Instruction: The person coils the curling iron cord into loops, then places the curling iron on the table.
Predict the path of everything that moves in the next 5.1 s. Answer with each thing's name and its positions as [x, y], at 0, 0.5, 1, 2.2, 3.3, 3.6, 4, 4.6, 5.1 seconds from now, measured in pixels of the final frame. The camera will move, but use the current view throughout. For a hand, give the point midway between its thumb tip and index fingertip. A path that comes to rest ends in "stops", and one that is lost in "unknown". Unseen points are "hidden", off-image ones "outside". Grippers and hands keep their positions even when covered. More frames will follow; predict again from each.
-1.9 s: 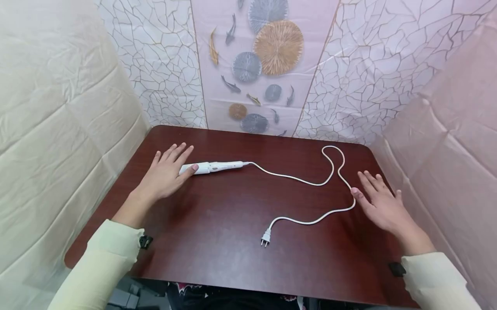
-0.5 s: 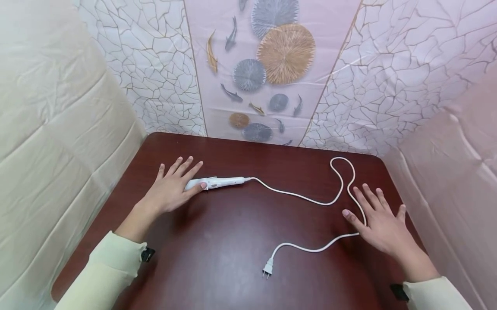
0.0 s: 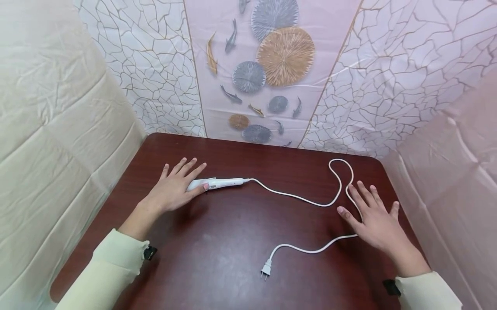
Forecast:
white curling iron with cord: [211, 183] [211, 183] [211, 183] [217, 184] [225, 180] [224, 179] [229, 178] [236, 176] [236, 175]
right hand: [348, 196] [346, 195] [345, 197] [341, 204] [330, 198] [333, 198] [325, 193] [303, 195] [302, 199]

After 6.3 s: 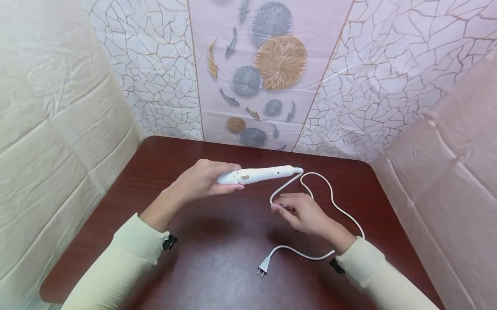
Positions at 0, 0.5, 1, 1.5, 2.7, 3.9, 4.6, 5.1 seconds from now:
white curling iron with cord: [245, 177] [247, 179] [247, 181] [247, 186] [259, 197] [255, 189] [243, 184] [242, 190]
left hand: [246, 181] [248, 184] [248, 184] [255, 187] [259, 202] [255, 193] [241, 185] [241, 189]
right hand: [278, 208] [271, 203] [269, 197] [272, 194] unknown

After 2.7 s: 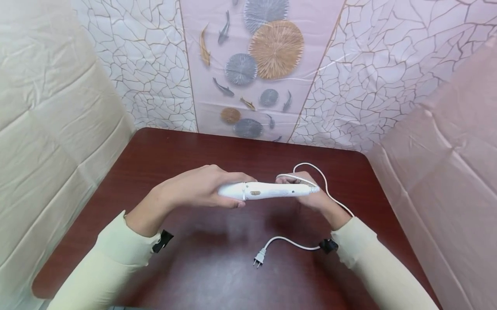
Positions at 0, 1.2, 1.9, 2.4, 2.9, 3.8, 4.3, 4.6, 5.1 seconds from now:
white curling iron with cord: [254, 191] [251, 182] [238, 178] [237, 183] [240, 180] [242, 167] [235, 160] [234, 163] [238, 171]
left hand: [254, 196] [250, 186] [236, 178] [236, 183] [239, 181] [241, 168] [235, 161] [233, 164] [235, 171]

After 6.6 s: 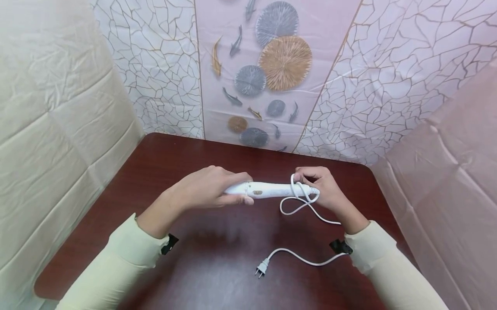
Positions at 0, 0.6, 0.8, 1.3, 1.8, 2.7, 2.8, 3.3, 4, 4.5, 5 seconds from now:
white curling iron with cord: [256, 190] [258, 192] [258, 191] [254, 183] [248, 176] [248, 185] [250, 188] [255, 194] [252, 178] [246, 175] [247, 175]
left hand: [254, 198] [254, 200] [253, 198] [249, 190] [242, 182] [241, 187] [243, 189] [249, 194] [246, 180] [240, 176] [241, 176]
right hand: [298, 181] [292, 190] [290, 191] [289, 197] [281, 210] [297, 181] [298, 179] [296, 179] [279, 200] [282, 214] [292, 198]

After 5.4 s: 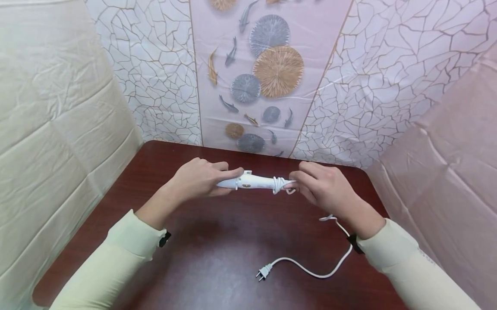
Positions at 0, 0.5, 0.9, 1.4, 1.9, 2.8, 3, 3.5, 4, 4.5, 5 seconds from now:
white curling iron with cord: [246, 182] [252, 186] [253, 179] [258, 176] [258, 174] [253, 174] [252, 175] [254, 184] [258, 190] [259, 186] [257, 177]
left hand: [241, 181] [248, 184] [249, 177] [253, 174] [255, 171] [249, 173] [248, 174] [247, 184] [252, 186] [255, 181] [253, 173]
right hand: [293, 181] [291, 175] [291, 170] [284, 169] [285, 187] [290, 200] [290, 195] [291, 185] [288, 176] [287, 181] [283, 195]

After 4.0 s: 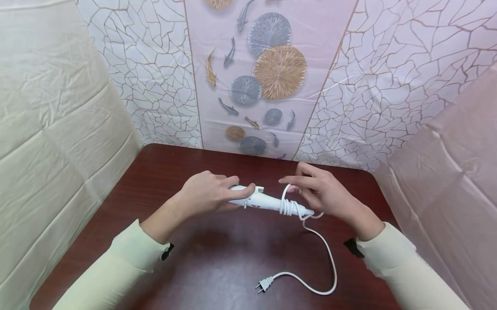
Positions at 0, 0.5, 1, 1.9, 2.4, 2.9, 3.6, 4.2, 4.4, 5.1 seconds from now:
white curling iron with cord: [257, 200] [258, 195] [256, 185] [255, 182] [259, 194] [261, 197] [261, 193] [257, 184] [254, 180] [257, 188]
left hand: [251, 195] [254, 190] [252, 182] [250, 179] [254, 189] [257, 192] [257, 188] [253, 180] [251, 178] [252, 185]
right hand: [289, 185] [288, 189] [285, 203] [291, 209] [298, 185] [294, 187] [282, 196] [278, 207] [281, 216] [292, 203]

